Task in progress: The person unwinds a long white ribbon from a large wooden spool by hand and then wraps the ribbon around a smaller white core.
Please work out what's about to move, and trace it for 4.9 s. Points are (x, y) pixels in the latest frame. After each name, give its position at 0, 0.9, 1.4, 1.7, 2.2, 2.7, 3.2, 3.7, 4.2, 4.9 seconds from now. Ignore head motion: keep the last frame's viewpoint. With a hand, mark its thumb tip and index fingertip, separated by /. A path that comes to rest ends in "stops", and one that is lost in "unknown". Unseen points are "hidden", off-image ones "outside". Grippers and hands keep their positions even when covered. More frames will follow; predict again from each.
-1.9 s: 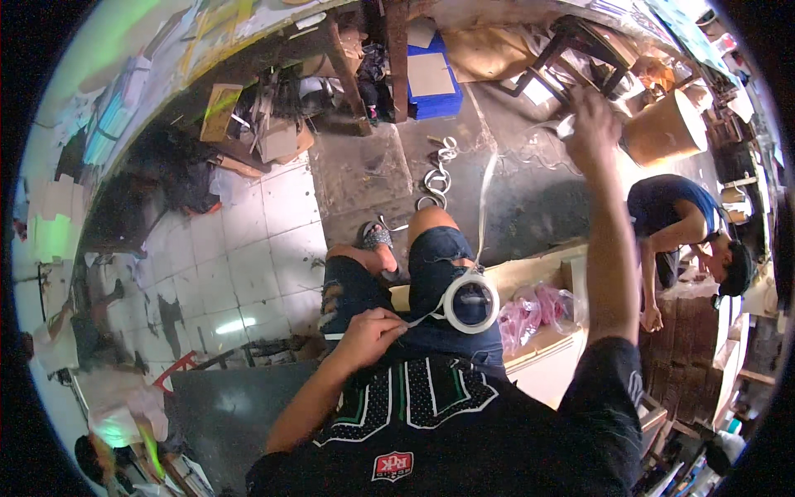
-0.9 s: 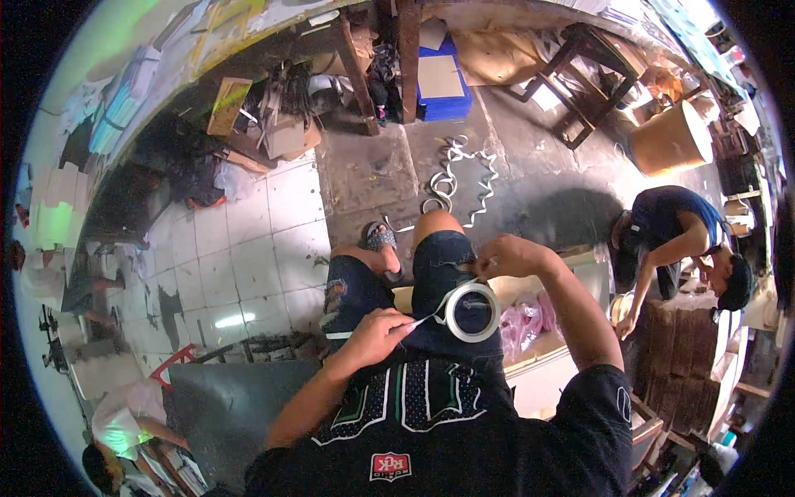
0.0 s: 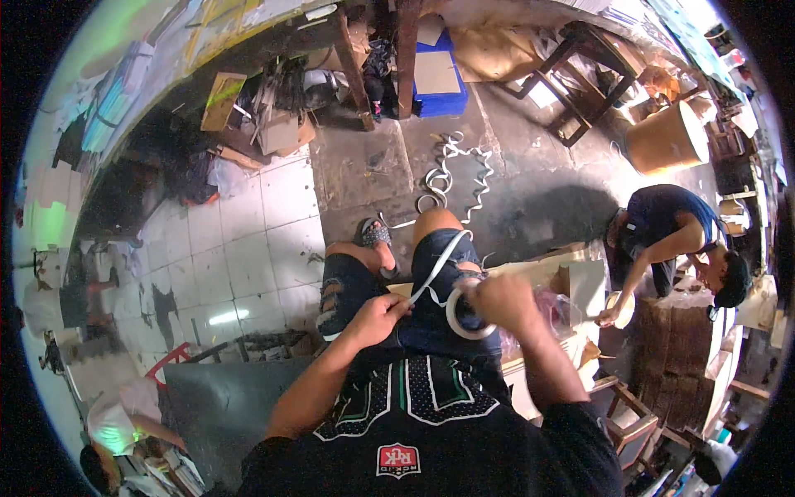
white ring-shaped roll: (470, 311) (499, 227) (494, 223) (499, 228) (497, 233) stops
long white ribbon: (445, 257) (438, 270) (427, 244) (419, 260) (415, 271) (407, 271) (406, 275) (406, 275) (401, 280) (383, 279)
left hand: (407, 302)/(408, 304) (395, 298)/(397, 305) (371, 257)/(374, 270) (360, 279)/(358, 292) (354, 294)/(348, 309) (345, 289)/(338, 306) (343, 297)/(338, 311) (344, 297)/(337, 313) (330, 305)/(326, 320) (290, 309)/(288, 324)
right hand: (459, 278)/(489, 290) (495, 224)/(493, 212) (482, 217)/(480, 217) (480, 225)/(480, 225) (473, 230)/(476, 232) (466, 238)/(481, 238) (465, 239)/(480, 238) (464, 239)/(478, 237) (465, 238)/(472, 237) (470, 232)/(473, 234)

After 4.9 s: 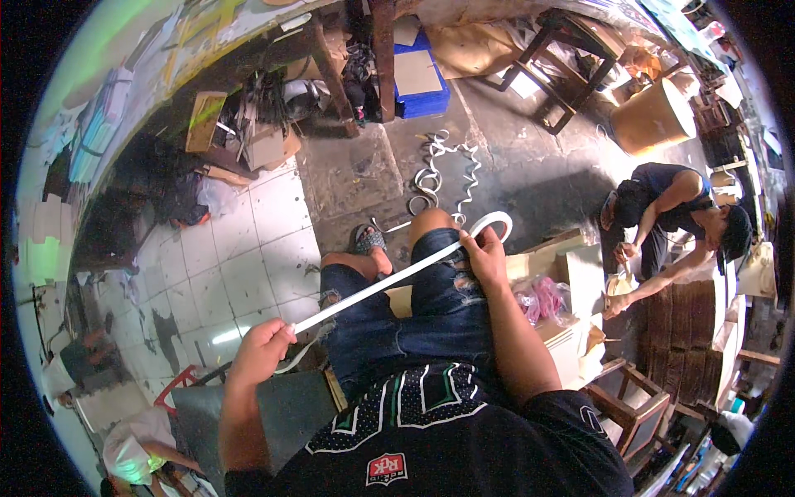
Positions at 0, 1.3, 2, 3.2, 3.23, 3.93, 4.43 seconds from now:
white ring-shaped roll: (491, 230) (490, 231) (470, 229) (476, 200) (475, 201) (480, 210) (479, 207)
long white ribbon: (380, 286) (389, 284) (370, 310) (418, 275) (417, 275) (410, 277) (404, 272)
left hand: (290, 324)/(290, 340) (307, 323)/(307, 340) (295, 360)/(294, 371) (382, 317)/(384, 325) (380, 318)/(382, 326) (367, 317)/(366, 323) (354, 313)/(356, 325)
right hand: (463, 230)/(466, 231) (462, 229)/(471, 231) (440, 242)/(450, 235) (453, 213)/(452, 216) (452, 215)/(453, 218) (447, 219)/(463, 218) (443, 215)/(463, 214)

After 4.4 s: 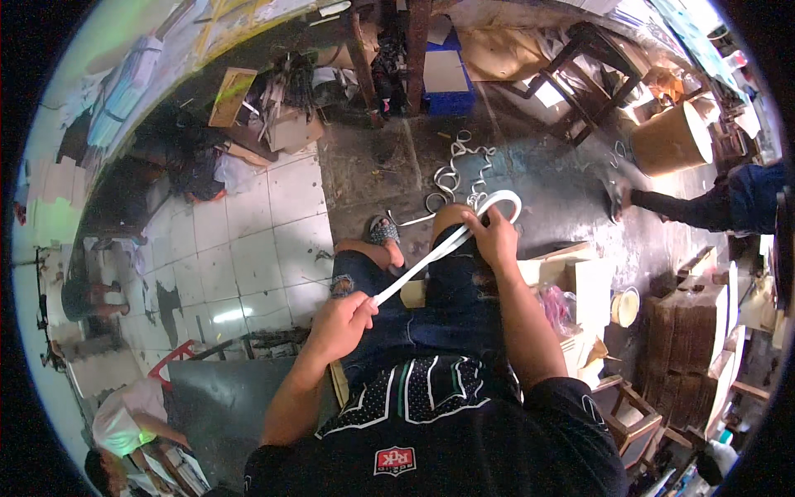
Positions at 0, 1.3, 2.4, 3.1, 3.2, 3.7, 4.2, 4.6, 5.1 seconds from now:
white ring-shaped roll: (499, 209) (503, 211) (496, 210) (507, 225) (507, 225) (507, 224) (498, 218) stops
long white ribbon: (422, 263) (449, 270) (429, 279) (426, 283) (426, 283) (428, 283) (423, 285) (422, 291) (416, 292)
left hand: (370, 298)/(370, 311) (415, 307)/(412, 315) (384, 317)/(381, 327) (369, 319)/(368, 329) (369, 320)/(368, 330) unknown
right hand: (465, 212)/(483, 214) (481, 218)/(493, 220) (478, 225)/(491, 223) (475, 229)/(493, 232) (475, 229)/(492, 231) (475, 228)/(493, 233) (472, 227)/(483, 229) (476, 219)/(477, 221) (473, 221)/(479, 223)

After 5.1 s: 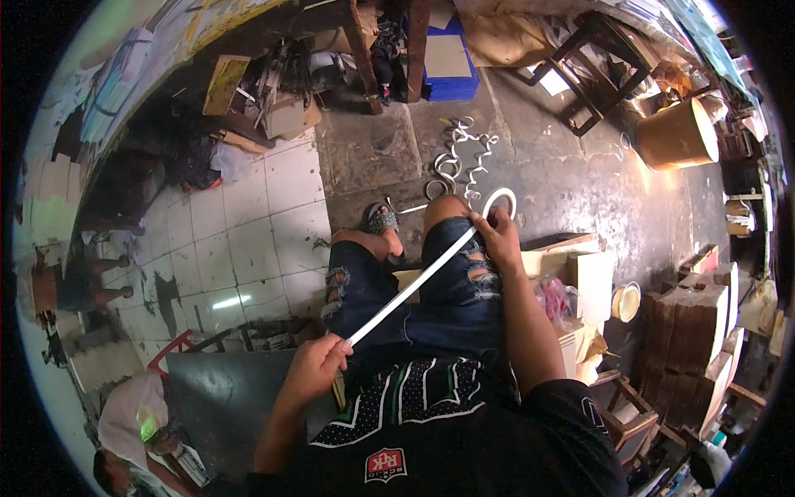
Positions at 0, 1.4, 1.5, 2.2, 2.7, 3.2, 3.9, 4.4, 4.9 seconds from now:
white ring-shaped roll: (499, 207) (488, 217) (507, 229) (496, 202) (485, 198) (498, 294) (502, 302) stops
long white ribbon: (414, 287) (450, 262) (451, 262) (425, 274) (419, 275) (426, 273) (479, 264) (466, 225) (421, 266)
left hand: (344, 342)/(347, 350) (415, 290)/(415, 296) (411, 291)/(410, 300) (375, 324)/(379, 330) (370, 329)/(366, 332) (350, 330)/(347, 330) (360, 331)/(356, 330) (363, 321)/(364, 323) (360, 320)/(363, 320)
right hand: (475, 211)/(480, 214) (468, 234)/(473, 230) (485, 227)/(483, 223) (468, 215)/(470, 218) (466, 208)/(463, 212) (481, 314)/(502, 307) (568, 174)/(568, 179) (597, 154)/(612, 125) (466, 230)/(458, 218)

